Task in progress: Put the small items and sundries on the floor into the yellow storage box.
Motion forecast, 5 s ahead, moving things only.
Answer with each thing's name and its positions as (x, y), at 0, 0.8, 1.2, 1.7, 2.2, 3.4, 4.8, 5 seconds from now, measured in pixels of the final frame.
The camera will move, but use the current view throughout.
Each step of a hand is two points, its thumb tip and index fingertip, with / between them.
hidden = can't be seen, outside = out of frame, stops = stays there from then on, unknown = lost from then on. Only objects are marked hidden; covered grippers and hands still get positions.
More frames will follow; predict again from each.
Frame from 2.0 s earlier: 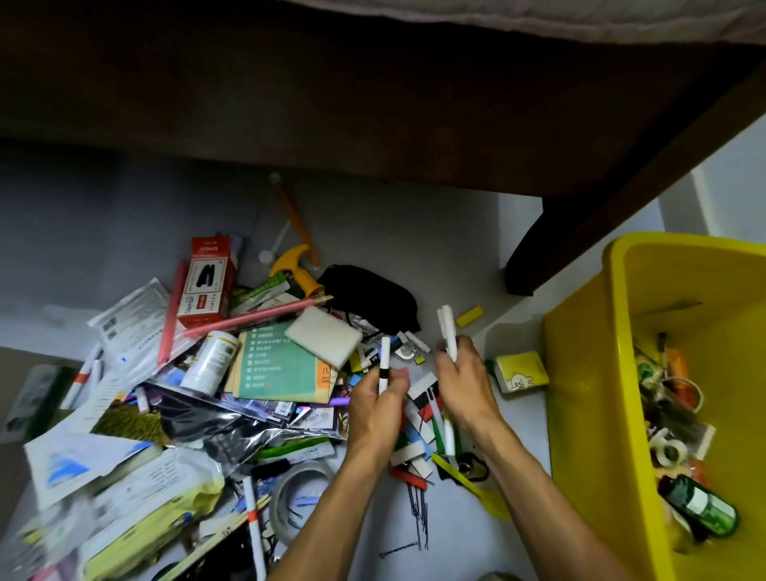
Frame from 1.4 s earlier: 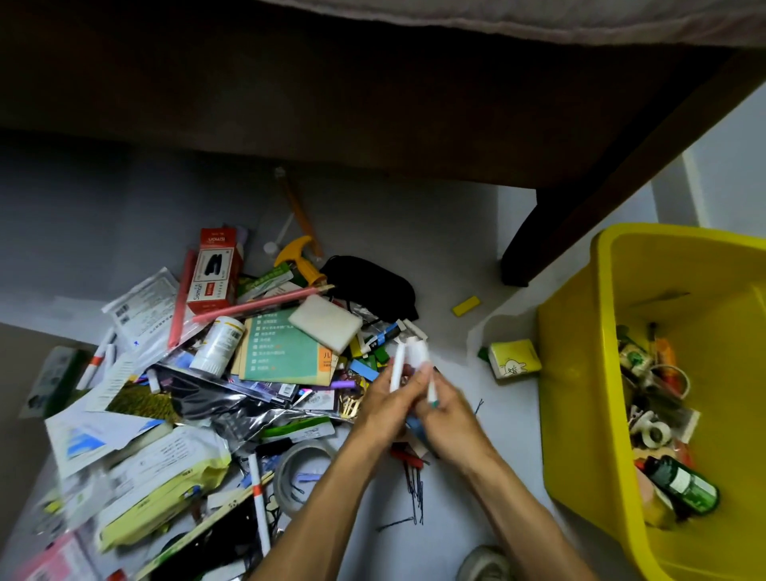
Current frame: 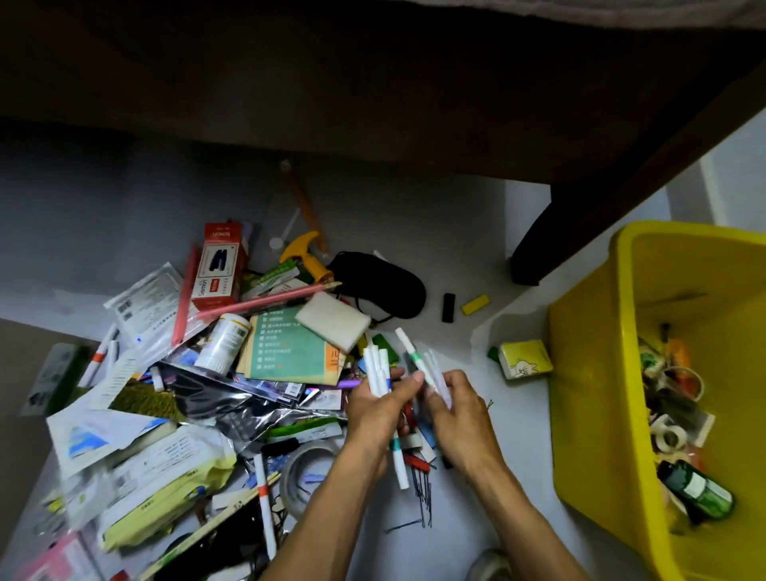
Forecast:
bunch of white markers: (385, 407) (373, 418) (362, 431) (380, 428) (319, 406) (349, 385) hidden hidden
small yellow carton: (524, 359) (524, 359) (524, 359) (523, 357) (426, 404) (392, 394) (725, 394) (725, 394)
grey tape roll: (311, 477) (311, 477) (311, 477) (311, 477) (311, 477) (349, 473) (735, 483) (735, 483)
left hand: (423, 377)/(413, 377) (386, 400)/(387, 403) (399, 404)/(384, 405) (402, 395)/(400, 400) (342, 421)/(330, 421) (372, 420)/(372, 381) (695, 370)/(679, 359) (537, 364)/(549, 352)
right hand: (426, 385)/(429, 388) (422, 410)/(428, 408) (419, 411)/(425, 412) (500, 395)/(509, 341) (411, 415)/(443, 364) (380, 383)/(372, 375) outside (663, 432)/(625, 384)

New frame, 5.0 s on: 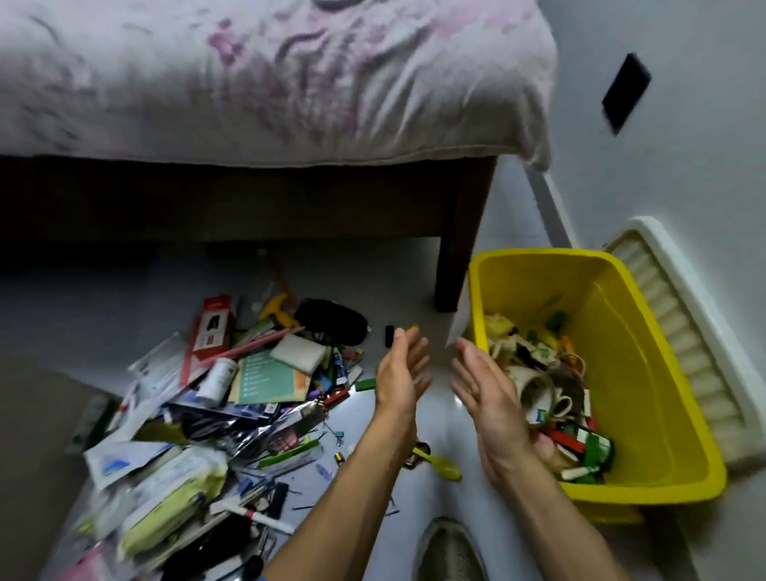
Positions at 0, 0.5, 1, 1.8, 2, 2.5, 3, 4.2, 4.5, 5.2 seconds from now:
white sponge block: (298, 352) (298, 352) (296, 382) (509, 385) (590, 385) hidden hidden hidden hidden hidden
green booklet with papers: (270, 379) (270, 379) (272, 387) (474, 341) (556, 342) (534, 343) stops
yellow plastic spoon: (438, 464) (438, 464) (438, 464) (438, 464) (438, 464) (438, 464) (411, 447) (362, 438) (377, 437) (373, 461)
flat green stick: (287, 453) (287, 453) (287, 453) (287, 453) (287, 453) (287, 453) (287, 453) (328, 447) (338, 446) (305, 453)
left hand: (395, 334)/(415, 332) (261, 383)/(265, 375) (251, 392)/(251, 397) (356, 366)/(369, 365) (376, 371)/(391, 371) (267, 440)/(281, 443) (300, 482)/(296, 457) (310, 480)/(302, 479) (350, 453)/(332, 451) (324, 453)/(330, 454)
right hand: (453, 353)/(446, 337) (295, 377)/(305, 349) (278, 390)/(297, 373) (498, 370)/(511, 354) (564, 376)/(613, 362) (345, 439)/(339, 415) (416, 477)/(420, 449) (362, 445)/(364, 443) (377, 453)/(376, 453) (369, 482)/(372, 467)

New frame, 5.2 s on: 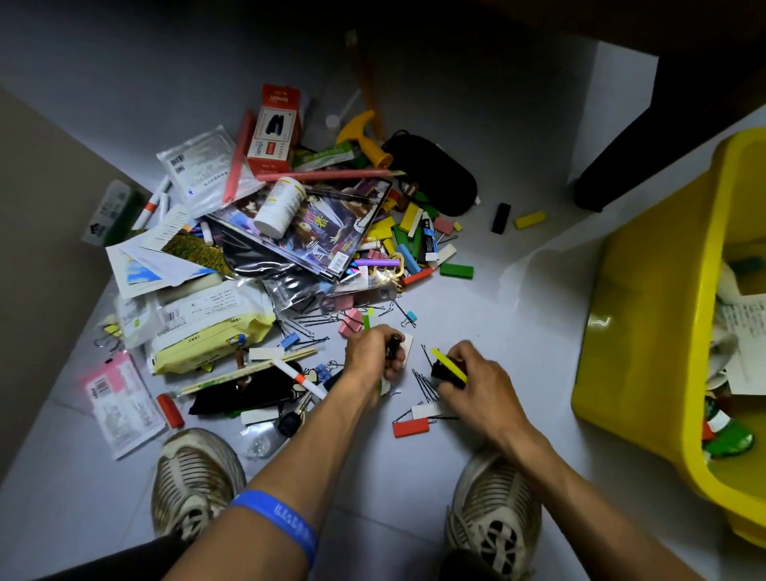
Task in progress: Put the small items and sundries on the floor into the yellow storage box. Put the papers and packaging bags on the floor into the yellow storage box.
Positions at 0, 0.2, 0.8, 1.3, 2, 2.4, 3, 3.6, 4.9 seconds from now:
yellow plastic spoon: (450, 365) (431, 407) (571, 372) outside hidden hidden hidden hidden hidden
red stapler box: (275, 129) (275, 129) (275, 129) (275, 129) (275, 129) (278, 122) (332, 185) (394, 177) (752, 309)
black pouch: (431, 172) (431, 172) (431, 172) (431, 172) (431, 172) (454, 177) (386, 208) (452, 232) outside
yellow toy hammer: (363, 137) (363, 137) (363, 137) (363, 137) (363, 137) (362, 139) (370, 199) (427, 227) hidden
pink pencil: (329, 175) (329, 175) (329, 175) (329, 175) (329, 175) (332, 182) (358, 236) (412, 247) hidden
flat green stick: (369, 329) (381, 329) (433, 328) outside hidden hidden hidden hidden hidden
left hand: (391, 337)/(400, 341) (423, 328)/(399, 343) (467, 315)/(483, 322) outside (342, 193)/(345, 183) (300, 149)/(258, 101) (333, 206)/(327, 160) (394, 199)/(394, 124) (641, 280)/(624, 210)
right hand: (439, 385)/(447, 371) (424, 413)/(433, 400) (524, 336)/(524, 346) outside (400, 224)/(401, 207) (352, 166)/(380, 100) (342, 236)/(354, 182) (423, 256)/(421, 204) (658, 315)/(699, 240)

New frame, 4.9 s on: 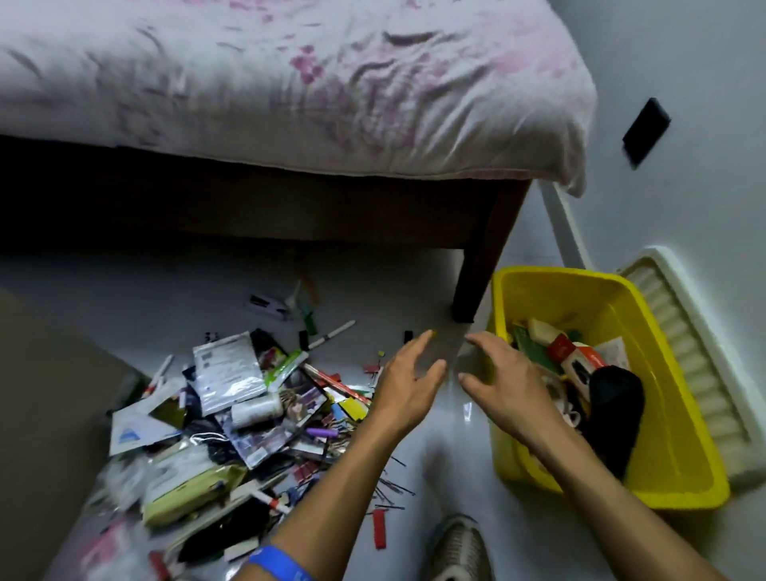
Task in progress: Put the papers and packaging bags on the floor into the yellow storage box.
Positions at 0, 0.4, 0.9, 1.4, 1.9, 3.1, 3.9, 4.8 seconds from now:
purple stapler: (269, 307) (269, 307) (269, 307) (269, 307) (269, 307) (294, 297) (360, 422) (533, 395)
orange stick: (306, 278) (306, 278) (299, 267) (289, 308) (298, 302) (394, 345) (382, 369) (607, 322)
small white scoop: (293, 296) (293, 296) (293, 296) (296, 315) (298, 334) (384, 357) hidden (593, 340)
black block: (408, 337) (408, 337) (408, 337) (408, 337) (408, 337) hidden hidden (558, 351)
left hand: (441, 358)/(429, 326) (326, 358)/(321, 331) (267, 329)/(265, 311) (222, 339)/(212, 323) (233, 336)/(226, 333) (292, 289)/(290, 295) (363, 388)/(357, 386) (563, 362)/(558, 360)
right hand: (458, 374)/(464, 333) (360, 359)/(361, 337) (296, 302)/(296, 286) (300, 335)/(289, 326) (310, 344)/(296, 309) (388, 367)/(389, 374) (382, 388)/(376, 386) (568, 357)/(560, 340)

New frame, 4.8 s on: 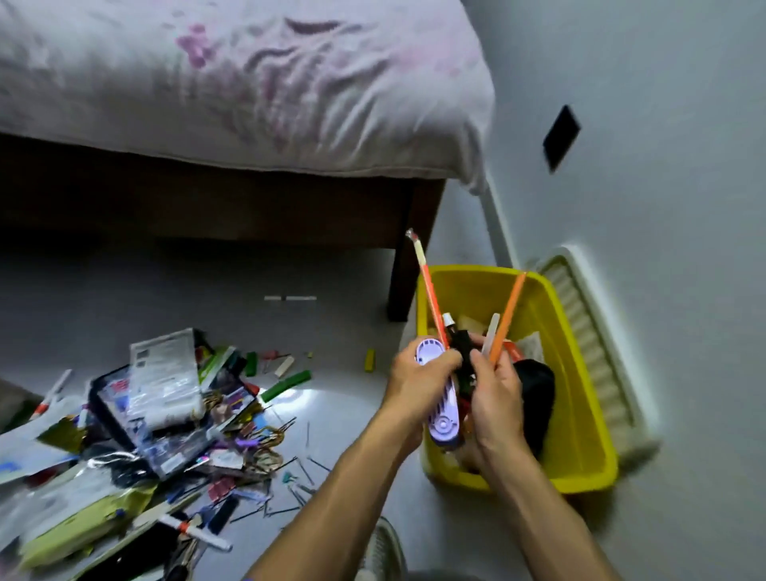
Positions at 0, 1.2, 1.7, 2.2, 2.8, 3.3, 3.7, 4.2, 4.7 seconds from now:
white marker with purple band: (290, 298) (290, 298) (216, 278) (158, 329) (134, 329) (205, 351) (323, 343) (271, 342) (247, 368)
white marker with orange band: (51, 394) (51, 394) (51, 394) (48, 399) (44, 405) (153, 388) (259, 405) (282, 379) (240, 399)
left hand: (459, 359)/(456, 358) (230, 335)/(224, 319) (149, 363)/(150, 352) (93, 385)/(76, 398) (58, 394)/(71, 404) (167, 393)/(169, 396) (254, 417)/(257, 408) (274, 388)/(273, 378) (243, 402)/(232, 401)
right hand: (469, 354)/(462, 337) (294, 298)/(300, 271) (262, 294)/(270, 289) (219, 353)/(221, 351) (210, 348)/(205, 349) (265, 374)/(263, 368) (354, 357)/(363, 356) (306, 369)/(300, 369) (284, 385)/(288, 379)

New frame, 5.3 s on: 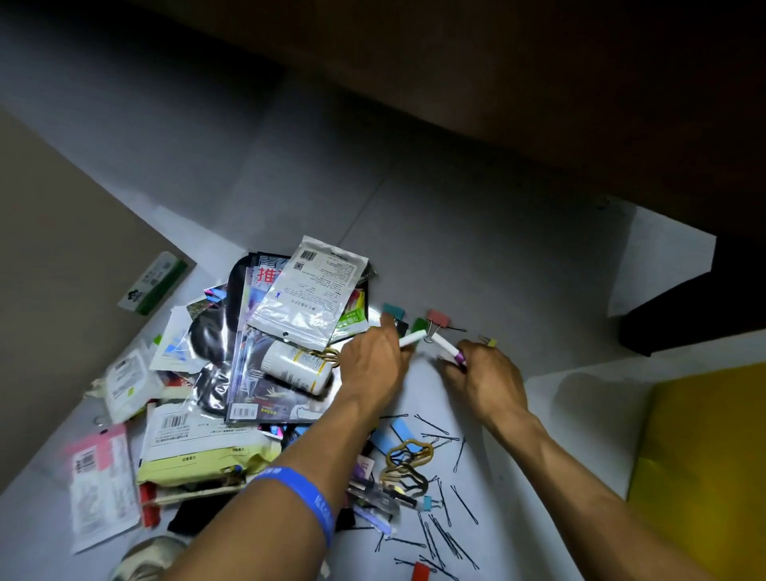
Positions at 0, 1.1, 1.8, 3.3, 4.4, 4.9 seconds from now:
white marker with purple band: (449, 349) (424, 322) (347, 352) (332, 437) (327, 376) (319, 373)
white marker with orange band: (412, 339) (341, 389) (338, 385) (314, 473) (313, 388) (304, 386)
yellow block: hidden hidden (367, 381) (356, 434) (359, 397) (352, 392)
green block: hidden (415, 336) (370, 363) hidden hidden hidden
teal binder clip: (394, 313) (394, 313) (394, 313) (394, 313) (396, 310) (408, 337)
left hand: (409, 341)/(390, 332) (367, 376)/(369, 368) (366, 330)/(382, 345) (381, 424)/(373, 421) (369, 382)/(358, 369) (361, 376)/(350, 363)
right hand: (439, 358)/(458, 367) (400, 345)/(411, 336) (383, 365)/(366, 335) (362, 451)/(351, 448) (400, 328)/(393, 297) (399, 344)/(401, 336)

